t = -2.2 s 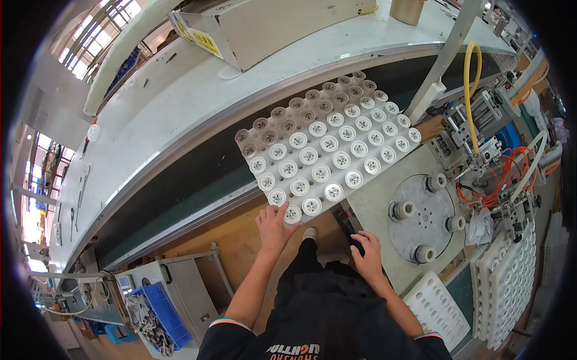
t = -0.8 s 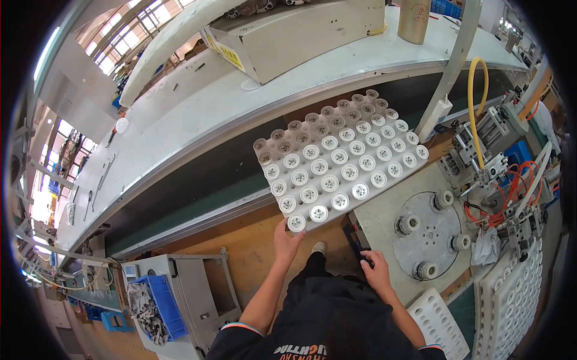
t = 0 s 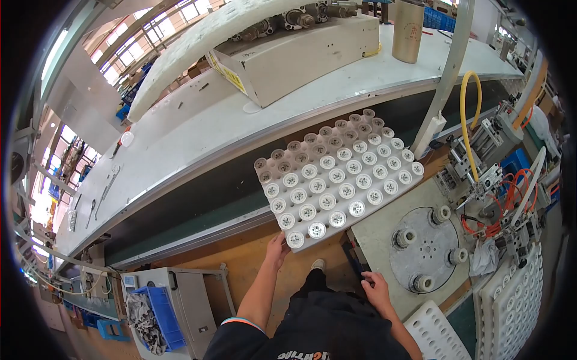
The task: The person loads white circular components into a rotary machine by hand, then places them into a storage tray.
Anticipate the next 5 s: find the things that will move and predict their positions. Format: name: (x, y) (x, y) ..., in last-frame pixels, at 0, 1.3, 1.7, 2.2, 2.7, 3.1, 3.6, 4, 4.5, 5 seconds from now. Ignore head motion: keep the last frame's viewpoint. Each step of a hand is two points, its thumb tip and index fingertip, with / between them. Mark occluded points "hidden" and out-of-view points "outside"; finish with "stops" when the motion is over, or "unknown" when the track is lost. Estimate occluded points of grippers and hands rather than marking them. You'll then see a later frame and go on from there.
white tray filled with round components: (337, 178) (353, 170) (355, 171) (358, 172) (361, 172) (358, 173) (361, 172) (355, 172) (345, 143) (403, 116)
white foam tray with empty holes: (435, 335) (435, 335) (435, 335) (435, 335) (435, 335) (435, 335) (435, 335) (435, 335) (435, 335) (448, 337)
left hand: (283, 232)/(288, 233) (290, 224)/(298, 221) (291, 226)/(298, 221) unknown
right hand: (363, 282)/(364, 274) (357, 282)/(358, 274) (359, 282)/(359, 275) (415, 280)/(415, 276) unknown

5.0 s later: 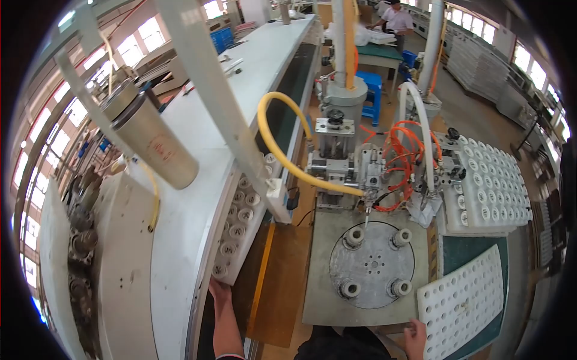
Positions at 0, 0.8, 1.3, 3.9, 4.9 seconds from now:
white tray filled with round components: (240, 220) (263, 151) stops
white foam tray with empty holes: (462, 301) (461, 302) (462, 314) (268, 274) (261, 290)
stack of white trays of round components: (489, 184) (489, 184) (489, 184) (495, 250) (489, 277)
left hand: (210, 267)/(205, 259) (310, 282)/(313, 275) (427, 334)/(424, 326) (322, 314)/(317, 305) (269, 302)/(258, 283)
right hand: (407, 330)/(414, 321) (439, 348)/(434, 353) (426, 358)/(425, 353) (472, 302)/(479, 289) (475, 324)/(490, 313)

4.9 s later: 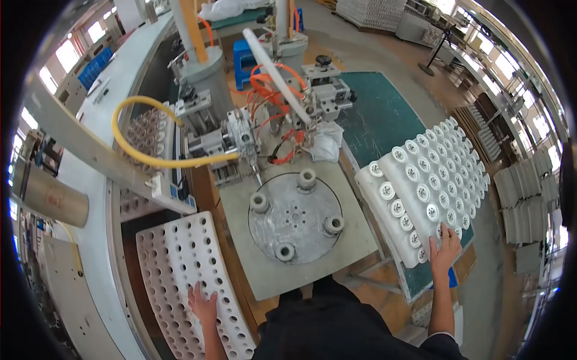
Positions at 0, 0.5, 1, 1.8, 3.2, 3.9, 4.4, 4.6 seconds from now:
white foam tray with empty holes: (191, 288) (195, 287) (206, 293) stops
white round component: hidden (434, 237) (354, 234) (354, 167) stops
white round component: hidden hidden hidden hidden (336, 237) (296, 192) stops
white round component: hidden hidden hidden hidden hidden hidden (349, 226) (366, 224)
left hand: (215, 296)/(195, 283) (221, 299)/(203, 285) (220, 296)/(203, 281) (223, 291)/(206, 279) unknown
right hand: (433, 240)/(446, 224) (439, 236)/(453, 219) (332, 247)/(334, 226) (370, 217)/(374, 202) (340, 241)/(347, 217) (355, 223)/(358, 212) (328, 231)/(324, 212) (377, 183)/(382, 161)

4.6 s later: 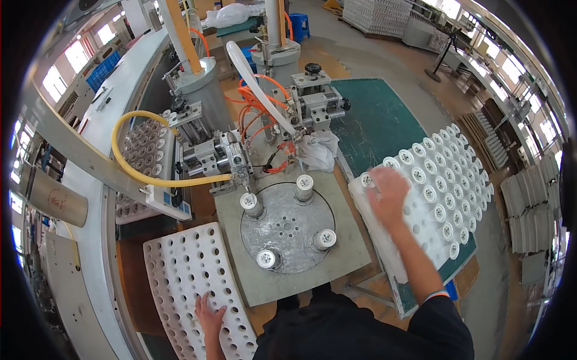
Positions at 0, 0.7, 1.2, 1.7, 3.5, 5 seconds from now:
white round component: (305, 183) (305, 183) (318, 246) (301, 258) (142, 248) (142, 247)
white round component: (266, 259) (266, 259) (266, 259) (266, 259) (266, 259) (330, 237)
white round component: hidden (395, 158) (335, 238) (245, 203) stops
left hand: (224, 312)/(205, 295) (310, 259)/(302, 240) (315, 255)/(315, 241) (297, 257)/(297, 248) (153, 257)/(138, 247) (325, 249)/(332, 226)
right hand: (364, 195)/(369, 173) (389, 169)/(393, 150) (330, 245)/(334, 227) (339, 247)/(347, 228) (397, 211)/(403, 198) (341, 233)/(348, 212)

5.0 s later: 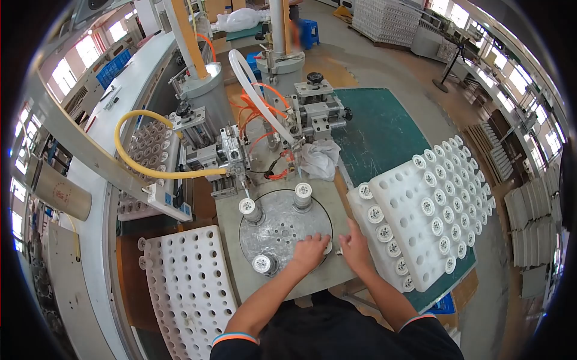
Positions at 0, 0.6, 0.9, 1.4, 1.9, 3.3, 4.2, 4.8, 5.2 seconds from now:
white round component: (325, 246) (151, 252) (148, 242) stops
white round component: (303, 191) (303, 191) (303, 191) (303, 191) (306, 252) (158, 242) (163, 239) stops
white round component: (247, 206) (247, 206) (247, 206) (247, 206) (247, 206) (247, 206) (247, 206) (298, 259) (276, 255)
white round component: hidden hidden hidden hidden hidden (282, 259) (232, 220) stops
white round component: hidden hidden hidden hidden hidden hidden (448, 244) (321, 250) (292, 258)
left hand: (320, 257)/(328, 234) (163, 256)/(148, 243) (159, 251)/(148, 239) (253, 261)/(247, 241) (312, 257)/(315, 244) (167, 247)/(153, 236) (318, 259)/(318, 236) (300, 264)/(300, 253) (314, 252)/(312, 237)
right hand: (337, 242)/(345, 222) (311, 259)/(310, 242) (334, 269)/(334, 257) (426, 219)/(438, 205) (382, 236)/(393, 213) (317, 250)/(319, 234) (435, 251)/(450, 237) (322, 259)/(328, 238) (333, 262)/(341, 244)

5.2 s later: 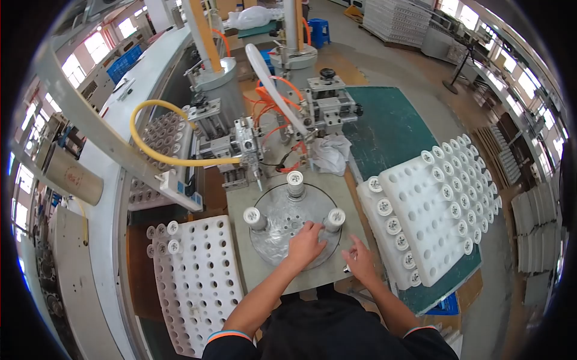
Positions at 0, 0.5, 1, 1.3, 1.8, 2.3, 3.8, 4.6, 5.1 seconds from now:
white round component: (288, 243) (261, 235) (188, 225) stops
white round component: (295, 179) (295, 179) (295, 179) (295, 179) (353, 239) (312, 250) hidden (200, 223) (200, 223)
white round component: (252, 215) (252, 215) (252, 215) (252, 215) (252, 215) (252, 215) (196, 228) (201, 243) (201, 243)
white round component: (301, 247) (268, 253) (268, 253) (268, 253) (268, 253) (268, 253) (268, 253) (335, 238) (295, 250)
white round component: hidden hidden hidden (469, 230) (471, 224) (335, 237) (260, 195) stops
white round component: hidden hidden hidden hidden hidden hidden hidden (453, 188) (330, 239)
left hand: (323, 242)/(322, 227) (263, 249)/(254, 229) (193, 237)/(179, 221) (195, 244)/(181, 224) (333, 255)/(336, 231) (311, 253)/(312, 242) (211, 238)/(195, 218) (336, 248)/(338, 237) (301, 254)/(302, 244)
right hand: (342, 254)/(350, 236) (317, 239)/(314, 223) (344, 253)/(348, 240) (449, 240)/(456, 232) (462, 230)/(474, 221) (331, 247)/(338, 226) (378, 245)/(382, 234) (444, 194)/(455, 182) (324, 251)/(331, 230)

